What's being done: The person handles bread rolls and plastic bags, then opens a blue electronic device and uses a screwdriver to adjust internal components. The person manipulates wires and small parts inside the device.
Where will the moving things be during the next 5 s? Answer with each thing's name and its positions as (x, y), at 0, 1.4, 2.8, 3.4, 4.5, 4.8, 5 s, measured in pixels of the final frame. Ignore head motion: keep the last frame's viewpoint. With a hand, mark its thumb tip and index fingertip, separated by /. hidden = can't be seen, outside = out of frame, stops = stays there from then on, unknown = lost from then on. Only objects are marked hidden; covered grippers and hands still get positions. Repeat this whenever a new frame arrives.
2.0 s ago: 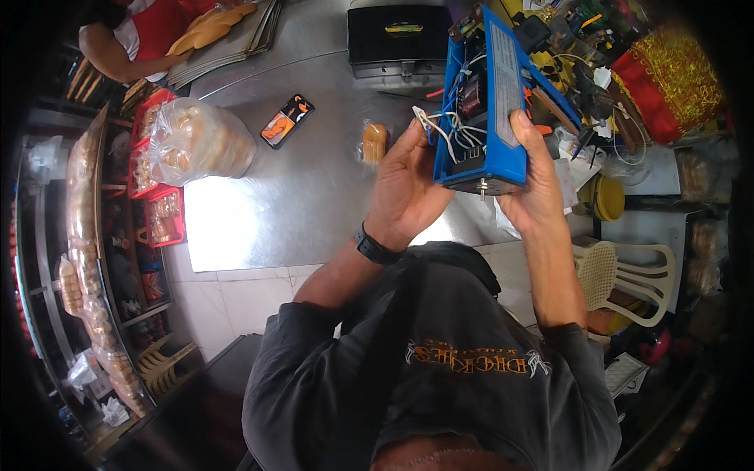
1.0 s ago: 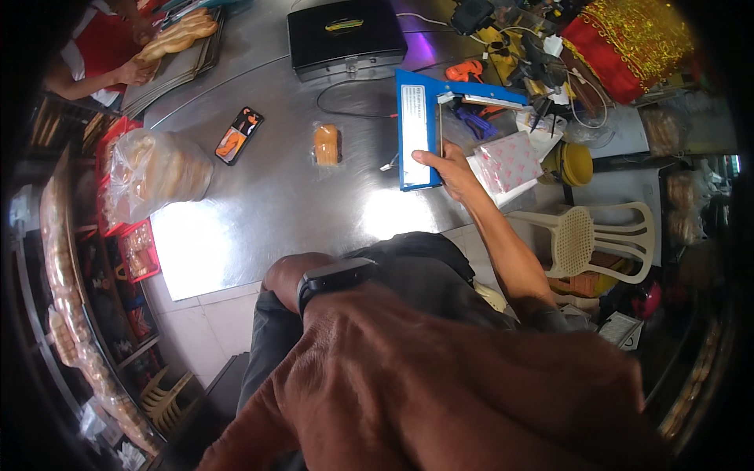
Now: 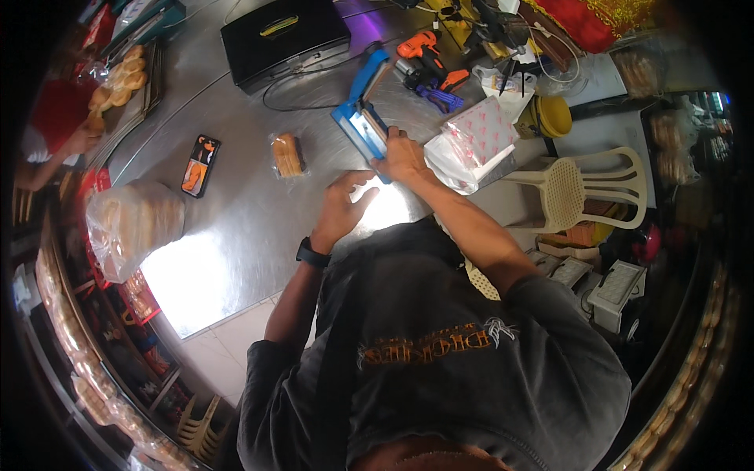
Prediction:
blue heat sealer: (365, 127) (364, 147) (387, 120) (393, 125) (373, 98) (373, 113) (380, 114)
left hand: (376, 191)/(373, 175) (355, 203)/(347, 192) (373, 135)/(401, 106) (402, 131)/(408, 106) (366, 110)/(359, 81) (370, 142)/(350, 82) (377, 146)/(352, 81)
right hand: (374, 162)/(394, 136) (406, 42)/(406, 45) (435, 94)/(393, 101) (420, 83)/(395, 113) (388, 126)/(388, 108) (395, 144)/(391, 125) (399, 146)/(397, 128)

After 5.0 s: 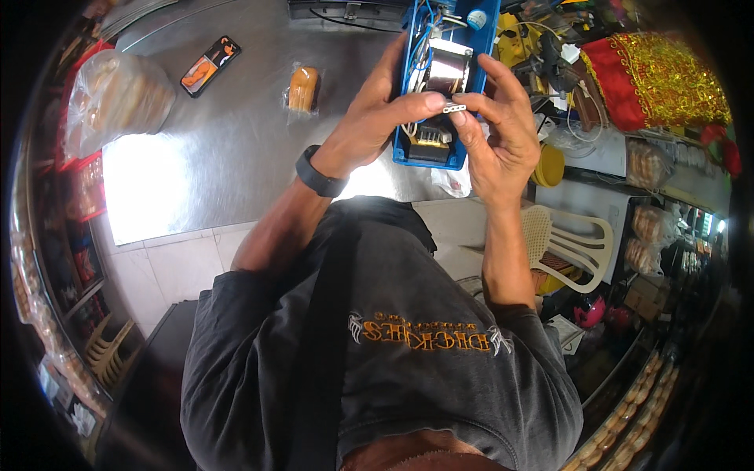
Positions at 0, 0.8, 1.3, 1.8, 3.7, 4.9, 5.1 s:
blue heat sealer: (444, 79) (436, 72) (442, 74) (437, 71) (429, 41) (388, 30) (359, 34)
left hand: (441, 101)/(430, 40) (425, 88)/(445, 73) (434, 100)/(436, 61) (426, 94)/(434, 63) (427, 83)/(431, 68) (373, 78)/(372, 63) (340, 72)/(338, 59)
right hand: (451, 114)/(460, 96) (440, 117)/(447, 99) (441, 120)/(450, 103) (438, 115)/(447, 98) (437, 90)/(447, 70) (515, 62)/(512, 47) (596, 50)/(593, 47)

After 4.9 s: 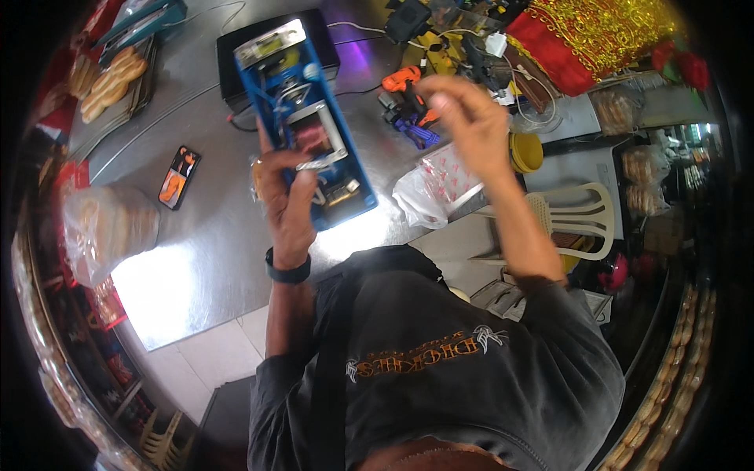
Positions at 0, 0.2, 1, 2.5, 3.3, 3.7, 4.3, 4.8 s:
blue heat sealer: (305, 121) (282, 136) (299, 99) (316, 92) (328, 87) (326, 81) (364, 77) (366, 86)
wooden-handled screwdriver with blue band: hidden hidden (558, 8) (503, 91) (499, 185) (477, 218) (519, 185) (499, 222)
left hand: (306, 175)/(301, 161) (275, 184)/(271, 170) (301, 144)/(299, 131) (351, 140)/(349, 125) (370, 139)/(366, 127) (372, 139)/(368, 129) (387, 147)/(388, 139) (388, 152)/(387, 139)
right hand: (429, 101)/(423, 84) (518, 33)/(515, 31) (565, 0)/outside (391, 123)/(400, 95) (410, 158)/(415, 147) (395, 162)/(403, 156) (420, 163)/(424, 153) (413, 173)/(422, 171)

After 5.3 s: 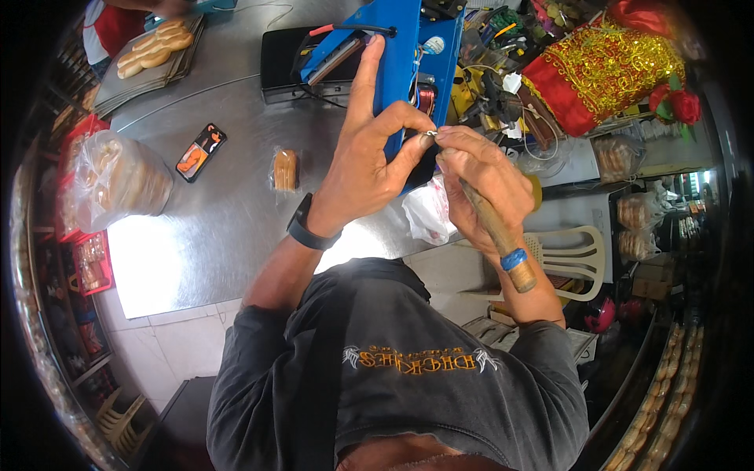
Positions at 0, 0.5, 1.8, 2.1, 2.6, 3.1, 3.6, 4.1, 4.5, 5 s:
blue heat sealer: (418, 85) (418, 92) (405, 98) (401, 97) (406, 95) (410, 93) (407, 93) (389, 104) stops
wooden-handled screwdriver with blue band: (487, 215) (508, 178) (511, 186) (503, 192) (510, 186) (493, 181) (442, 159) (508, 158) (502, 175) (504, 181)
left hand: (423, 139)/(426, 130) (421, 143)/(425, 136) (414, 146)/(412, 137) (415, 147)/(413, 136) (414, 147)/(412, 139) (403, 146)/(415, 140) (410, 151)/(418, 135) (399, 148)/(397, 140) (403, 152)/(397, 142) (402, 154)/(398, 144)
right hand: (440, 156)/(449, 153) (440, 149)/(445, 144) (450, 160)/(450, 152) (446, 162)/(447, 154) (449, 163)/(446, 154) (433, 165)/(442, 155) (424, 164)/(422, 135) (448, 151)/(444, 144) (440, 162)/(438, 151) (440, 164)/(438, 155)

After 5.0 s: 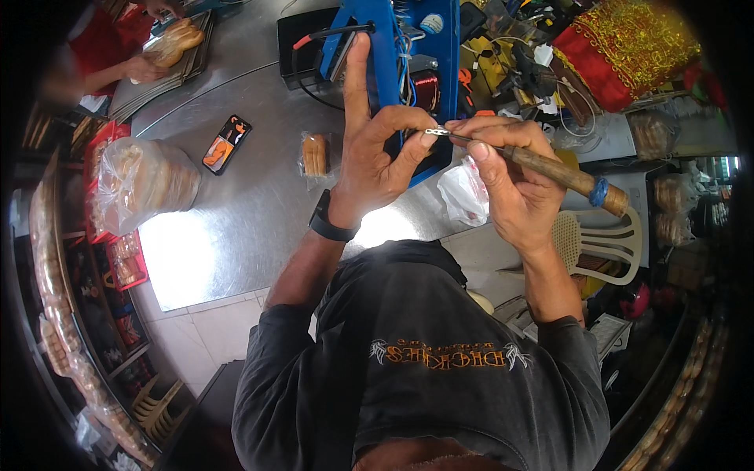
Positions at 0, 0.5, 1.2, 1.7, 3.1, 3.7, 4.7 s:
blue heat sealer: (415, 82) (423, 82) (416, 81) (411, 88) (421, 92) (408, 99) (421, 100)
wooden-handled screwdriver with blue band: (544, 167) (542, 175) (549, 132) (536, 163) (504, 139) (532, 157) (520, 180)
left hand: (432, 137)/(427, 126) (434, 137)/(436, 128) (427, 134)/(426, 122) (422, 138)/(420, 129) (430, 143)/(428, 133) (410, 144)/(408, 131) (422, 147)/(421, 137)
right hand: (474, 149)/(471, 138) (463, 147)/(464, 140) (462, 137)/(464, 125) (465, 150)/(463, 137) (444, 145)/(448, 134) (469, 144)/(462, 128) (445, 152)/(450, 147)

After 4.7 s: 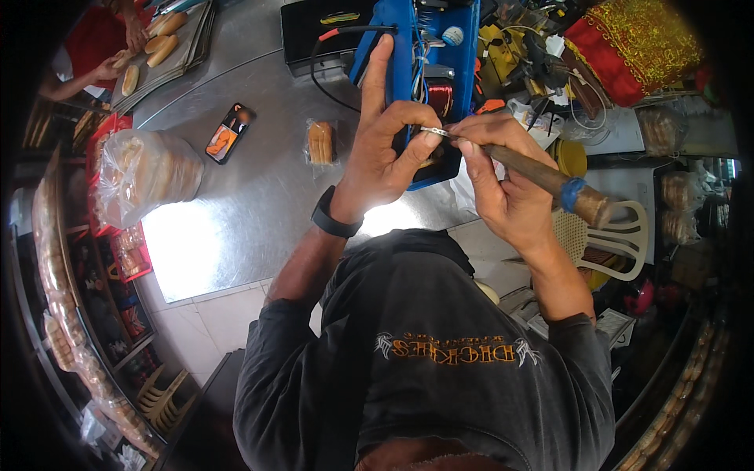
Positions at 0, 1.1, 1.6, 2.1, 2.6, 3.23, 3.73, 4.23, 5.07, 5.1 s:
blue heat sealer: (432, 87) (427, 86) (431, 88) (425, 82) (423, 82) (422, 81) (412, 84) (375, 98) (371, 83) (369, 83)
wooden-handled screwdriver with blue band: (536, 174) (538, 137) (530, 138) (532, 160) (541, 161) (532, 175) (545, 129) (429, 154) hidden hidden
left hand: (434, 136)/(432, 125) (431, 132)/(428, 121) (436, 138)/(433, 123) (430, 130)/(428, 115) (431, 132)/(428, 125) (436, 135)/(430, 127) (420, 126)/(417, 116) (355, 111)/(361, 100) (381, 112)/(330, 60) (376, 111)/(329, 60)
right hand: (459, 142)/(464, 137) (460, 132)/(451, 126) (455, 135)/(454, 127) (455, 135)/(453, 125) (464, 141)/(459, 132) (459, 146)/(457, 137) (500, 118)/(491, 112) (425, 168)/(429, 170) (403, 128)/(406, 111) (401, 130)/(403, 113)

